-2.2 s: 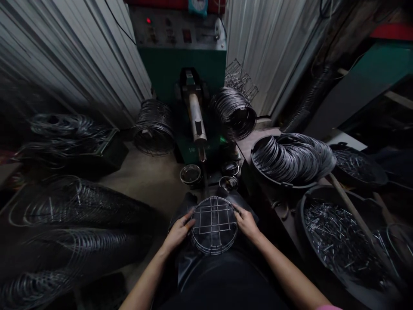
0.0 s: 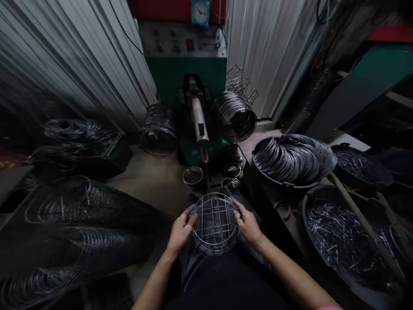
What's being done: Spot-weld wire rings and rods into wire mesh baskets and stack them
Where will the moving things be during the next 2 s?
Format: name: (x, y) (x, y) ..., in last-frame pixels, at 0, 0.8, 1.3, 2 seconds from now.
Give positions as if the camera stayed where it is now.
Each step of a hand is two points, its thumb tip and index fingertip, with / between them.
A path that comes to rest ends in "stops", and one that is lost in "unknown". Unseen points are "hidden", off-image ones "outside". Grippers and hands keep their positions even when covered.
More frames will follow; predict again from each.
left hand: (197, 213)/(195, 205) (198, 221)/(198, 212) (210, 245)/(195, 210) (196, 225)/(187, 210)
right hand: (236, 211)/(231, 200) (235, 215)/(230, 205) (234, 215)/(231, 206) (238, 210)/(237, 211)

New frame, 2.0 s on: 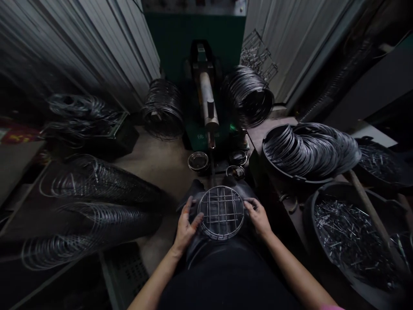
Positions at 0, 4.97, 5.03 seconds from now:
left hand: (200, 213)/(192, 198) (223, 202)/(219, 197) (222, 202)/(219, 196)
right hand: (244, 202)/(243, 203) (314, 238)/(317, 237) (316, 237)/(318, 236)

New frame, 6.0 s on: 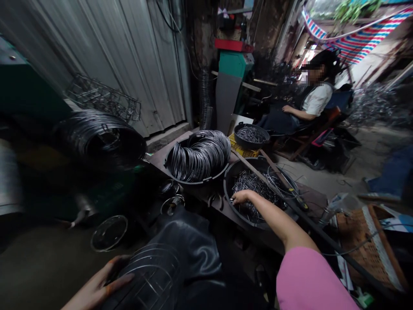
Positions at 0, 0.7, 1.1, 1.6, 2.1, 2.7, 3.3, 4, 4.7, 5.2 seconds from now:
round wire mesh basket: (147, 280) (127, 309) outside outside outside (97, 250) (106, 251) (99, 252) (92, 242) (84, 245)
handful of short metal rods: (233, 199) (240, 206) (223, 208) (198, 210) (195, 214) (175, 227) (120, 237) (115, 247) (105, 239) (93, 234)
left hand: (131, 272)/(134, 261) (102, 305)/(110, 284) outside/(104, 293) outside/(97, 300) outside/(56, 299) (92, 267)/(64, 255) (107, 264)/(93, 245) (97, 264)/(81, 244) (86, 256)/(67, 239) (81, 246)/(64, 232)

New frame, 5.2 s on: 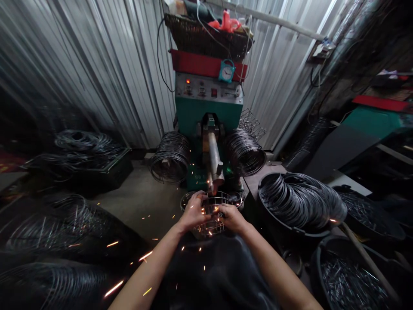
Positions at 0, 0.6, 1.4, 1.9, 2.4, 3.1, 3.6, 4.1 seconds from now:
round wire mesh basket: (212, 214) (211, 212) (212, 202) (210, 200) (206, 199) (213, 221) (215, 220) (220, 226)
handful of short metal rods: (218, 212) (219, 207) (227, 202) (224, 196) (245, 226) (255, 245) (254, 252) (248, 238)
left hand: (209, 213)/(208, 199) (208, 210)/(206, 194) (209, 203)/(205, 188) (209, 197)/(203, 184) (202, 210)/(189, 193) (208, 232)/(198, 206) (210, 232)/(204, 210) (211, 235)/(212, 228)
right hand: (217, 215)/(213, 215) (219, 210)/(212, 209) (222, 201)/(219, 201) (222, 197)/(222, 194) (243, 219)/(245, 217) (254, 235)/(255, 235) (249, 250)/(247, 247) (245, 243)/(241, 239)

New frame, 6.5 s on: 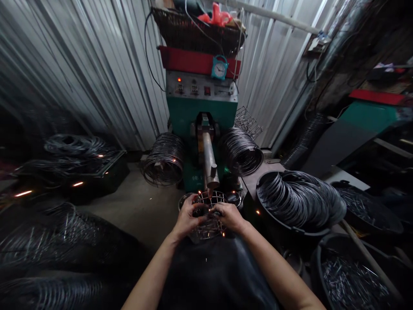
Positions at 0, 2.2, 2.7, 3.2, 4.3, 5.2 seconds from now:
round wire mesh basket: (208, 214) (209, 227) (213, 227) (215, 227) (210, 216) (208, 205)
handful of short metal rods: (216, 213) (234, 240) (225, 229) (220, 233) (216, 214) (245, 241)
right hand: (214, 216)/(210, 213) (231, 249)/(227, 241) (221, 237)/(222, 234) (216, 239)/(211, 234) (213, 214)/(209, 213) (241, 231)/(242, 231)

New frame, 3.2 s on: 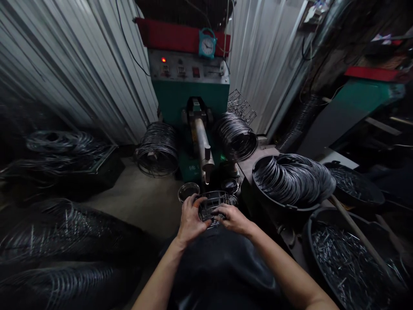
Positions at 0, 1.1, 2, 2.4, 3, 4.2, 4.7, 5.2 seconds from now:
round wire mesh basket: (214, 208) (208, 199) (206, 190) (208, 196) (212, 207) (213, 204) (213, 202) (206, 199)
handful of short metal rods: (219, 214) (214, 197) (242, 219) (244, 218) (227, 211) (218, 212) (218, 209) (216, 197)
left hand: (206, 218)/(205, 199) (203, 198)/(202, 184) (203, 185)/(196, 174) unknown
right hand: (215, 219)/(210, 215) (211, 198)/(207, 197) (239, 211)/(240, 211) (242, 211)/(241, 210) (227, 223)/(224, 213) (214, 214)/(210, 213) (214, 212)/(208, 210) (213, 201)/(208, 200)

